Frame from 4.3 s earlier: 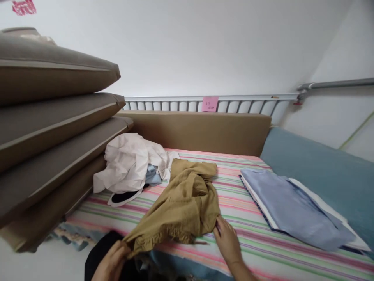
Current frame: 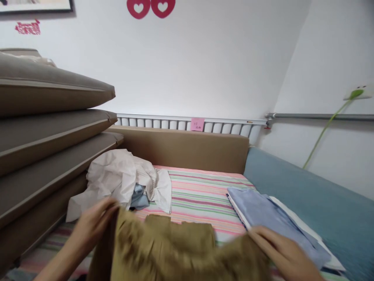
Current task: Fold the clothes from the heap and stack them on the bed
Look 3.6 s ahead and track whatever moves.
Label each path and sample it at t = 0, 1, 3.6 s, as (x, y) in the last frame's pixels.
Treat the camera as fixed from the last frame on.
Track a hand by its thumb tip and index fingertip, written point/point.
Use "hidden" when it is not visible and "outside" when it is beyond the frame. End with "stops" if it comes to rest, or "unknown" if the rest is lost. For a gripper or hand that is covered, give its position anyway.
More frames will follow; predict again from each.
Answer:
olive-green buttoned dress: (181, 254) (175, 193) (185, 212)
left hand: (126, 197)/(124, 201) (128, 215)/(131, 211) (152, 141)/(147, 133)
right hand: (238, 215)/(242, 224) (235, 223)/(229, 220) (230, 152)/(231, 142)

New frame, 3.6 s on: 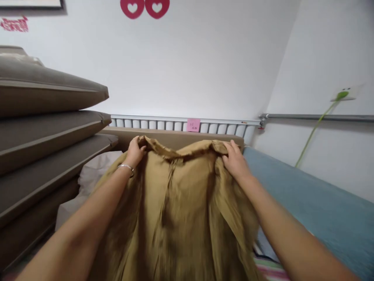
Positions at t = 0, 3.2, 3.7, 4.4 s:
olive-green buttoned dress: (181, 219) (174, 252) (175, 232) (177, 224)
left hand: (146, 144)/(142, 136) (117, 277)/(119, 264) (157, 224)/(157, 214) (162, 206)/(163, 198)
right hand: (226, 154)/(226, 144) outside (208, 251)/(207, 237) (209, 250)/(207, 236)

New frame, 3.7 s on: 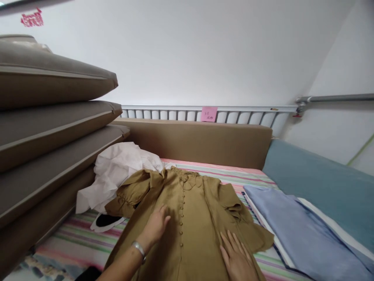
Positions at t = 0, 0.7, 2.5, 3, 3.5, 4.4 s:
olive-green buttoned dress: (187, 226) (188, 218) (184, 235) (184, 239) (179, 246) (181, 259)
left hand: (168, 217)/(167, 206) (172, 198)/(174, 190) unknown
right hand: (222, 250)/(221, 235) (224, 249)/(222, 234) (264, 215)/(264, 218) (220, 160)/(220, 159) (242, 243)/(238, 233) outside

